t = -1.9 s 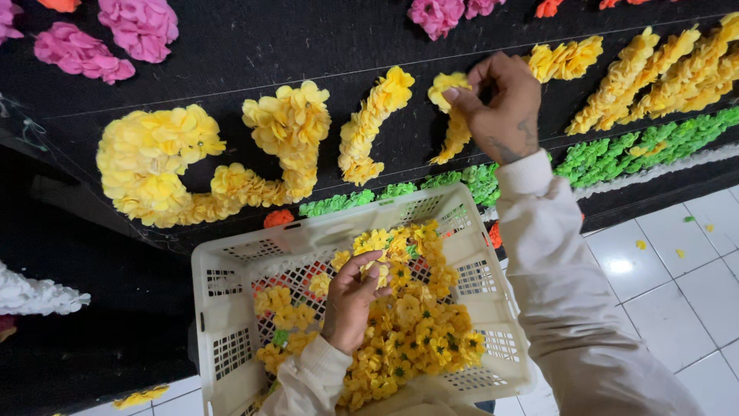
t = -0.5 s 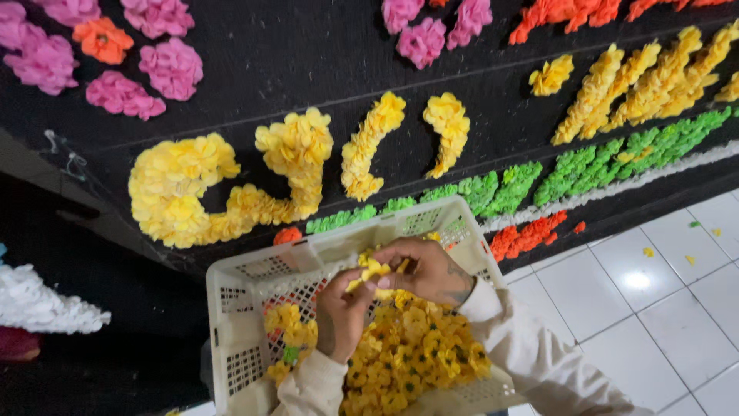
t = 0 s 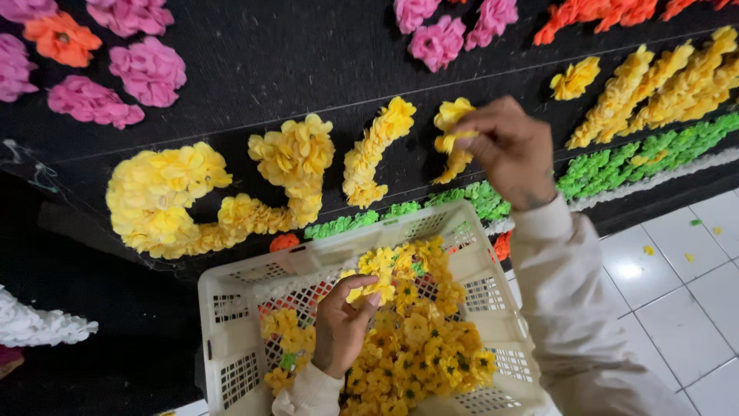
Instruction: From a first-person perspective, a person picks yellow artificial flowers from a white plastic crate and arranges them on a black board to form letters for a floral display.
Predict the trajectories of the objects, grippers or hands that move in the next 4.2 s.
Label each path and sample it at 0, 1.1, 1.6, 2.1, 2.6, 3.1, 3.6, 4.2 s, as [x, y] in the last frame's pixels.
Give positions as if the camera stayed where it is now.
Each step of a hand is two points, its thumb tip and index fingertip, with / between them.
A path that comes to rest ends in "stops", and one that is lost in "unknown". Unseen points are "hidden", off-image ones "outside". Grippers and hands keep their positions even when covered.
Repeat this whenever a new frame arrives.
bunch of yellow flowers: [365, 291] [347, 294] [355, 300] [357, 299] [350, 294] stops
yellow artificial flower: [453, 140] [447, 105] hidden hidden hidden hidden hidden hidden
yellow artificial flower: hidden [382, 266] [443, 106] [435, 106] [451, 112] [414, 104] [418, 102] hidden
yellow artificial flower: hidden hidden hidden hidden hidden hidden [366, 283] [437, 112]
left hand: [379, 291]/[377, 278] [365, 285]/[360, 280] [364, 294]/[363, 281] [369, 294]/[367, 282] [360, 289]/[357, 280] [361, 291]/[356, 280] [359, 288]/[355, 273] [351, 293]/[351, 276]
right hand: [453, 137]/[454, 128] [396, 257]/[384, 255] [447, 111]/[447, 103] [434, 109]/[461, 106] [461, 121]/[473, 121] [414, 104]/[427, 104] [366, 290]/[365, 284] [446, 122]/[451, 112]

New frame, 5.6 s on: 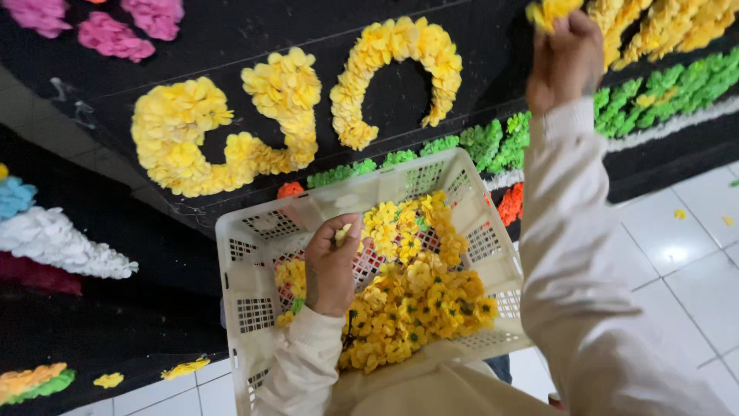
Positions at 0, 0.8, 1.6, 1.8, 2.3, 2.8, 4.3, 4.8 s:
small yellow flower cluster: [552, 12] [440, 218] hidden hidden hidden hidden hidden hidden
bunch of yellow flowers: hidden hidden [347, 210] [337, 238] [351, 241] stops
yellow artificial flower: hidden hidden [398, 142] [382, 143] [384, 131] [411, 135] [400, 129] [378, 124]
left hand: [357, 227]/[357, 219] [380, 268]/[380, 268] [364, 203]/[359, 204] [342, 235]/[335, 224] [355, 242]/[357, 223] [355, 235]/[358, 225] [353, 238]/[352, 228] [356, 237]/[345, 227]
right hand: [554, 23]/[567, 10] [440, 203]/[441, 192] [400, 137]/[399, 134] [385, 142]/[383, 137] [385, 129]/[388, 127] [410, 135]/[418, 130] [403, 126]/[402, 117] [363, 213]/[365, 211]

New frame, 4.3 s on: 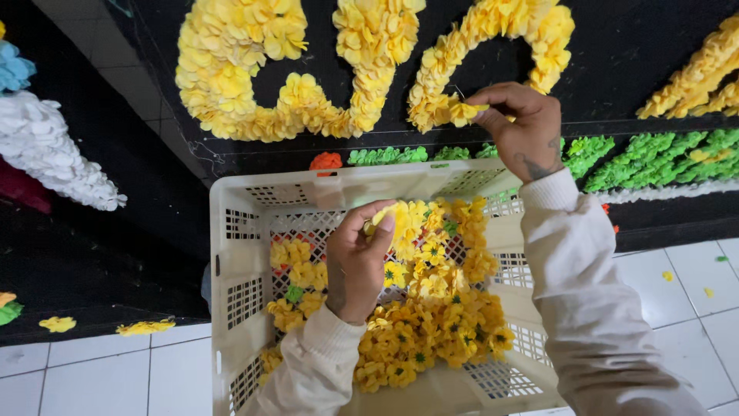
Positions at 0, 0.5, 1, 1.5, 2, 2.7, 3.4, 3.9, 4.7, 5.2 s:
yellow artificial flower: [465, 112] [448, 100] hidden hidden hidden hidden hidden hidden hidden hidden
yellow artificial flower: hidden hidden [471, 92] [452, 77] hidden hidden hidden hidden hidden hidden
yellow artificial flower: hidden hidden hidden hidden [479, 79] [463, 71] hidden hidden hidden hidden
bunch of yellow flowers: hidden hidden hidden hidden hidden [384, 254] [342, 228] [346, 229] [380, 226] [374, 230]
yellow artificial flower: hidden hidden hidden hidden hidden [407, 241] [424, 171] [413, 185] [459, 57] hidden
left hand: [392, 220]/[390, 210] [397, 220]/[383, 208] [386, 230]/[382, 210] [394, 223]/[376, 204] [395, 319]/[417, 312] [392, 256]/[401, 239] [369, 217]/[365, 218] [372, 222]/[370, 217] [389, 239]/[391, 247] [381, 230]/[383, 212]
right hand: [466, 110]/[470, 99] [405, 196]/[409, 194] [463, 92]/[473, 79] [416, 134]/[433, 125] [468, 87]/[477, 77] [391, 260]/[375, 234] [430, 171]/[426, 153] [418, 180]/[412, 170] [457, 58]/[489, 67] [501, 74]/[504, 57]

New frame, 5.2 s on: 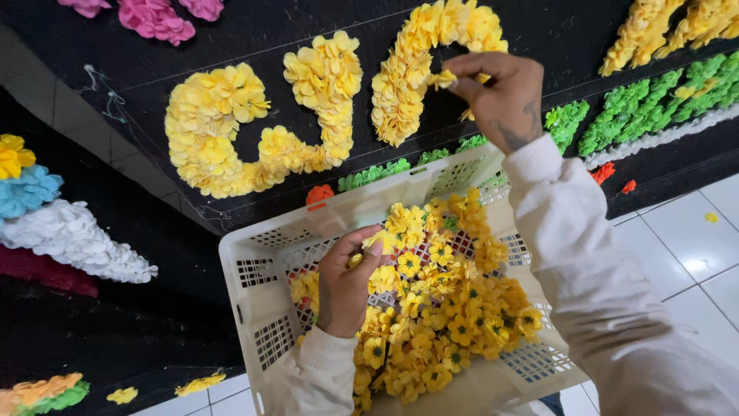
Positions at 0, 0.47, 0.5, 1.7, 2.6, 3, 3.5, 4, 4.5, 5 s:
yellow artificial flower: [443, 79] [425, 63] [425, 63] hidden hidden hidden hidden hidden hidden hidden
bunch of yellow flowers: hidden hidden hidden [413, 343] [370, 295] [388, 297] [389, 292] [387, 286] [430, 249] [409, 246]
yellow artificial flower: hidden hidden hidden hidden hidden hidden hidden [447, 273] [475, 128] [470, 133]
left hand: [379, 243]/[379, 227] [371, 243]/[363, 231] [369, 244]/[360, 231] [418, 366]/[401, 347] [358, 296]/[347, 321] [386, 302]/[383, 314] [379, 298]/[371, 290] [381, 289]/[374, 290] [421, 253]/[418, 246] [403, 250]/[405, 239]
right hand: [450, 76]/[447, 62] [402, 150]/[416, 157] [393, 192]/[398, 198] [475, 365]/[444, 320] [465, 291]/[454, 277] [454, 312]/[441, 294] [443, 295]/[440, 285] [447, 267]/[436, 263] [477, 126]/[481, 121] [473, 131]/[477, 126]

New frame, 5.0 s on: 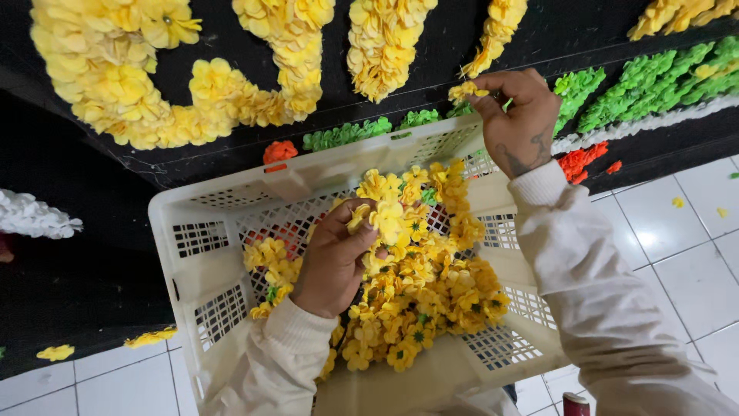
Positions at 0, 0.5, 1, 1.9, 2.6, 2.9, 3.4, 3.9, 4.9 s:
bunch of yellow flowers: [381, 220] [386, 221] [360, 203] [371, 203] [359, 240] [356, 243] [355, 263] [360, 269] [367, 237]
yellow artificial flower: [466, 92] [461, 54] [463, 57] [463, 57] hidden hidden hidden hidden hidden
yellow artificial flower: hidden hidden [453, 100] [451, 56] hidden hidden hidden hidden hidden
yellow artificial flower: hidden hidden hidden [374, 195] [439, 47] [436, 47] hidden hidden hidden
left hand: [374, 224]/[378, 211] [382, 223]/[384, 220] [362, 202]/[365, 192] [379, 206]/[380, 206] [363, 206]/[366, 191] [359, 201]/[363, 192] [359, 220]/[359, 193] [361, 202]/[372, 217] [370, 239]/[371, 222]
right hand: [471, 90]/[476, 84] [462, 56]/[490, 69] [461, 104]/[465, 89] [381, 214]/[382, 195] [447, 42]/[468, 38] [377, 225]/[372, 220] [440, 52]/[439, 50] [371, 227]/[365, 225] [429, 36]/[431, 34]

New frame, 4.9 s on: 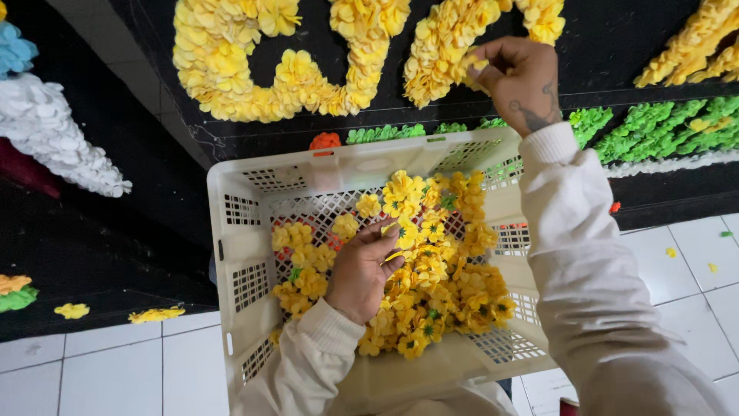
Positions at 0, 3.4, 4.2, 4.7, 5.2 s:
white plastic crate: [375, 263] [488, 246] [482, 249] stops
strip of yellow flowers: hidden [649, 20] [693, 27] [685, 47] [652, 76]
left hand: [395, 234]/[395, 221] [364, 271]/[352, 252] [630, 200]/[592, 163] [522, 192]/[515, 187] [498, 189]/[496, 184]
right hand: [468, 63]/[470, 61] [658, 168]/[615, 149] [665, 32]/[689, 6] [680, 42]/outside [645, 102]/[684, 64]

